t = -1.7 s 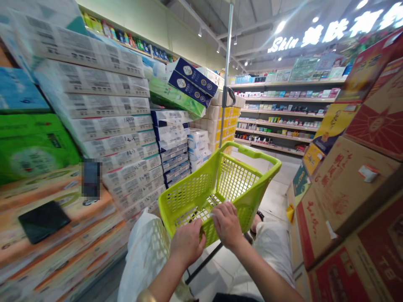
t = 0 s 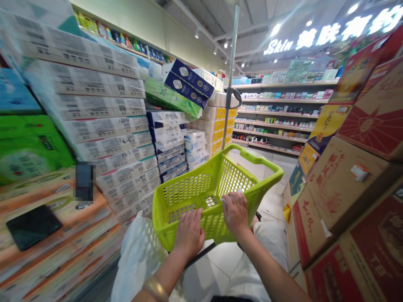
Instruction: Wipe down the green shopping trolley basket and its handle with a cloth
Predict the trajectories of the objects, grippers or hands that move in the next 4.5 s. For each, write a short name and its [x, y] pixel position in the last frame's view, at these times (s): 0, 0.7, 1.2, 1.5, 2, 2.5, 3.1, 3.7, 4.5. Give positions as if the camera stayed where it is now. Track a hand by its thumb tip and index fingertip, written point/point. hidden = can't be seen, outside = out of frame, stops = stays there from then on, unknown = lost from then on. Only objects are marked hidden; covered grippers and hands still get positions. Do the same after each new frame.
white cloth: [225, 198] [220, 203] [228, 198] [245, 191] [242, 191] [227, 200] [230, 198] [226, 201] [222, 203]
right hand: [224, 202]/[221, 199] [217, 209]/[213, 205] [217, 209]/[213, 205] [235, 198]/[232, 194] [233, 198]/[231, 193] [225, 203]/[222, 200] [224, 205]/[220, 200] [219, 209]/[215, 204] [223, 206]/[219, 202]

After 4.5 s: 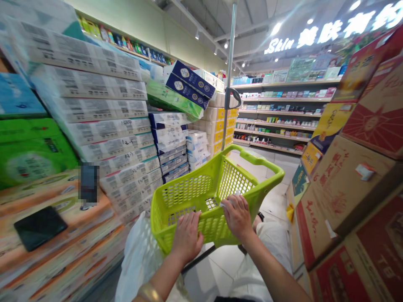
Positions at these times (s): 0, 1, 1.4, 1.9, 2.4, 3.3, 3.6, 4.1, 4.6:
green shopping trolley: [215, 200] [208, 195] [208, 197] [208, 197] [207, 196] [210, 197] [210, 197] [212, 193] [216, 183]
white cloth: [224, 204] [239, 195] [254, 194] [256, 196] [254, 198] [259, 204] [259, 207] [246, 207] [227, 207]
left hand: [197, 232]/[200, 213] [224, 215]/[227, 193] [230, 218]/[231, 197] [227, 219]/[230, 200] [226, 218]/[229, 200] [223, 207]/[221, 205] [219, 201]/[215, 208] [202, 189]/[199, 201] [219, 198]/[223, 189]
right hand: [225, 206]/[221, 203] [242, 198]/[238, 194] [252, 195]/[248, 191] [256, 199]/[251, 193] [255, 198]/[250, 195] [266, 205]/[256, 204] [267, 206]/[256, 205] [251, 208]/[240, 207] [231, 209]/[221, 202]

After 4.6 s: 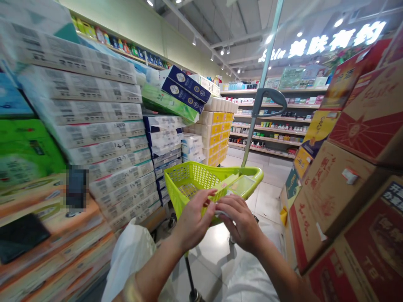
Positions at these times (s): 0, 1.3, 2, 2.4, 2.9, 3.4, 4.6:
white cloth: [220, 212] hidden [209, 194] [210, 197] [219, 196] [221, 197] [221, 187]
left hand: [212, 203]/[216, 194] [213, 199]/[206, 206] [206, 197]/[200, 207] [207, 200]/[202, 208] [206, 202]/[200, 211] [204, 202]/[198, 212] [200, 202]/[197, 211]

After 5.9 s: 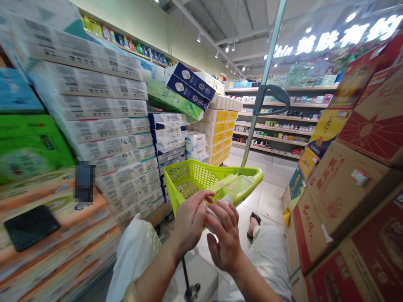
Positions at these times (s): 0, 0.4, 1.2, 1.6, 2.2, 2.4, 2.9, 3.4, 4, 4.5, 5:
white cloth: [225, 201] [231, 181] [220, 184] [239, 176] [241, 175] [235, 183] [227, 190] [233, 185] [209, 192] [210, 182] [218, 179]
left hand: [206, 201]/[216, 198] [210, 200]/[217, 204] [216, 200]/[209, 194] [209, 207]/[200, 194] [210, 206]/[201, 193] [209, 207]/[199, 194] [209, 208]/[199, 195] [209, 208]/[200, 195] [209, 207]/[201, 194] [209, 206]/[201, 194] [210, 205]/[199, 198]
right hand: [214, 228]/[205, 213] [230, 181]/[224, 181] [223, 188]/[217, 181] [240, 179]/[235, 176] [243, 180]/[237, 175] [238, 189]/[233, 181] [228, 200]/[223, 189] [232, 198]/[231, 186] [217, 199]/[210, 189] [210, 181]/[208, 185] [215, 176]/[217, 184]

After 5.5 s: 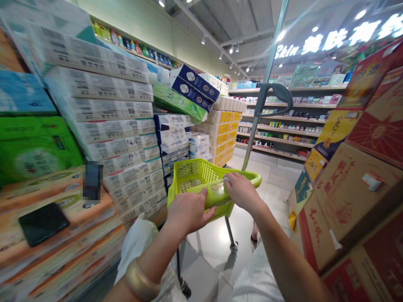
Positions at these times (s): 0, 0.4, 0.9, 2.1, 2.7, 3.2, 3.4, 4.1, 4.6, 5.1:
white cloth: [226, 180] [231, 182] [233, 182] [213, 190] [226, 184] [219, 187] [218, 187] [209, 186] [211, 183] hidden
right hand: [224, 180]/[221, 182] [229, 186]/[224, 180] [232, 189]/[226, 181] [218, 194]/[211, 187] [225, 189]/[219, 183] [221, 191]/[215, 184] [219, 191]/[213, 184] [212, 183]/[209, 186] [209, 181]/[210, 190] [214, 179]/[216, 187]

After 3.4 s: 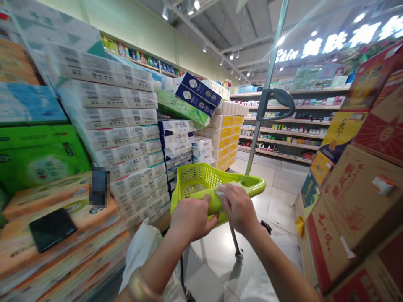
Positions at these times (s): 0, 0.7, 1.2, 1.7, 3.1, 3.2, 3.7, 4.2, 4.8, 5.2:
white cloth: [222, 191] [213, 190] [215, 188] hidden [232, 184] [232, 186] [240, 187] [241, 189] [247, 188] [242, 194]
left hand: [216, 213]/[207, 204] [216, 212]/[206, 205] [215, 213]/[205, 209] [216, 214]/[205, 210] [215, 215]/[205, 209] [215, 215]/[205, 209] [215, 215]/[204, 211] [212, 215]/[202, 212] [203, 217]/[196, 214] [195, 212]/[187, 210]
right hand: [223, 195]/[217, 189] [216, 188]/[213, 190] [212, 185]/[214, 195] [218, 184]/[219, 192] [230, 189]/[225, 187] [230, 191]/[225, 187] [241, 195]/[235, 188] [247, 194]/[240, 188] [249, 191]/[243, 189] [245, 190]/[243, 198]

